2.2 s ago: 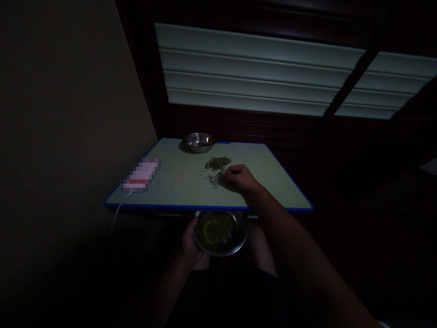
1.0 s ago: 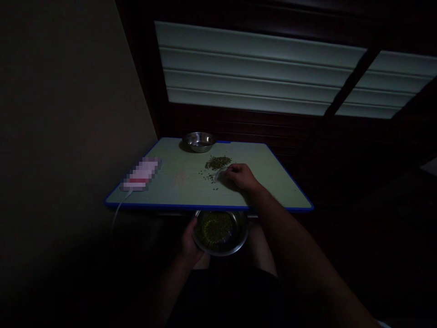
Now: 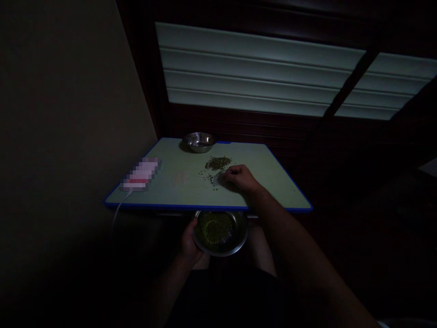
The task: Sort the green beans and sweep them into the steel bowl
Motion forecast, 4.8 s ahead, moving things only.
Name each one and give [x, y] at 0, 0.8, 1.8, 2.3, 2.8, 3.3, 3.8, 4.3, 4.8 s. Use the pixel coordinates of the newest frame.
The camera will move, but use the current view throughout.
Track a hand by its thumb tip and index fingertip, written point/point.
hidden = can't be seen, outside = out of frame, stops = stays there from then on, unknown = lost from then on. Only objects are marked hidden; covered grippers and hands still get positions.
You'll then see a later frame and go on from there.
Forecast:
small clear plastic scraper: [218, 179] [217, 179] [218, 176] [217, 180] [216, 179] [214, 179] [208, 180] [212, 191] [218, 192]
right hand: [225, 178]/[226, 180] [224, 178]/[226, 180] [225, 176]/[226, 179] [224, 178]/[225, 180] [224, 177]/[224, 180] [222, 179]/[222, 181] [215, 182]/[214, 182] [220, 190]/[221, 189] [227, 198]/[227, 193]

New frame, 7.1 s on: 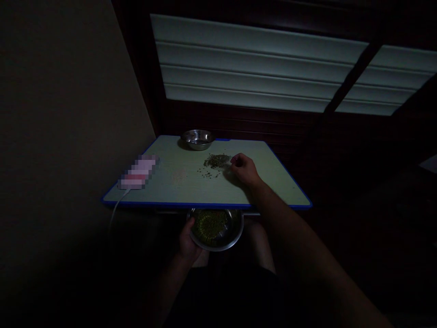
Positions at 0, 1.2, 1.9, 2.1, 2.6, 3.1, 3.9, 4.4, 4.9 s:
small clear plastic scraper: [225, 165] [221, 171] [221, 171] [220, 174] stops
right hand: [233, 166]/[232, 163] [227, 170]/[227, 171] [228, 171]/[228, 172] [228, 172]/[228, 172] [228, 173]/[228, 173] stops

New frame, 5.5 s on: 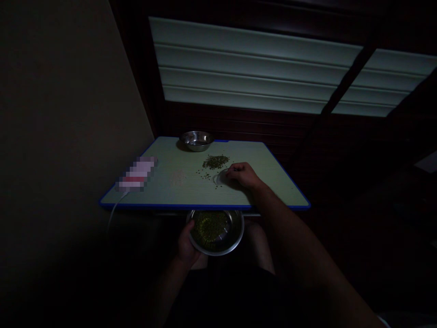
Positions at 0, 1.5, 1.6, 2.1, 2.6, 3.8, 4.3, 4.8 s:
small clear plastic scraper: [220, 178] [215, 183] [213, 186] [209, 197] [217, 181] [219, 180] [220, 179] [215, 179]
right hand: [228, 176]/[228, 176] [224, 184]/[228, 186] [223, 187]/[228, 189] [222, 199]/[227, 201] [227, 184]/[230, 185] stops

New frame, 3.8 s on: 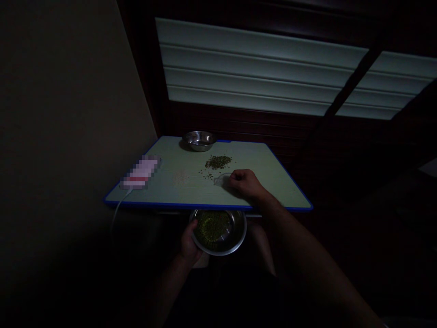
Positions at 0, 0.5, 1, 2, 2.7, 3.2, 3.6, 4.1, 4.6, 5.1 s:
small clear plastic scraper: [221, 180] [222, 179] [218, 179] [216, 180] [209, 196] [215, 164] [214, 169] [215, 174] [217, 176] [215, 178]
right hand: [229, 182]/[232, 184] [229, 182]/[231, 184] [227, 182]/[229, 185] [226, 183]/[227, 185] [219, 197]/[223, 200] [222, 168]/[223, 171] [224, 170]/[221, 169] [222, 173]/[222, 174] [226, 175]/[227, 176] [224, 178]/[224, 177]

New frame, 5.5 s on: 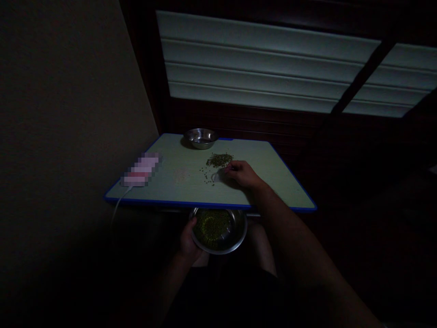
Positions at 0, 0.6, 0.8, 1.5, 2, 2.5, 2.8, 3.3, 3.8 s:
small clear plastic scraper: [218, 175] [218, 176] [218, 177] [217, 177] [216, 180] [211, 181] [210, 188] [210, 196] [215, 178]
right hand: [226, 174]/[225, 174] [227, 175]/[227, 174] [227, 175]/[227, 176] [225, 176]/[225, 176] [223, 179]/[224, 179] [218, 179]/[220, 180] [217, 188]/[218, 187] [219, 197]/[220, 195] [222, 176]/[224, 177]

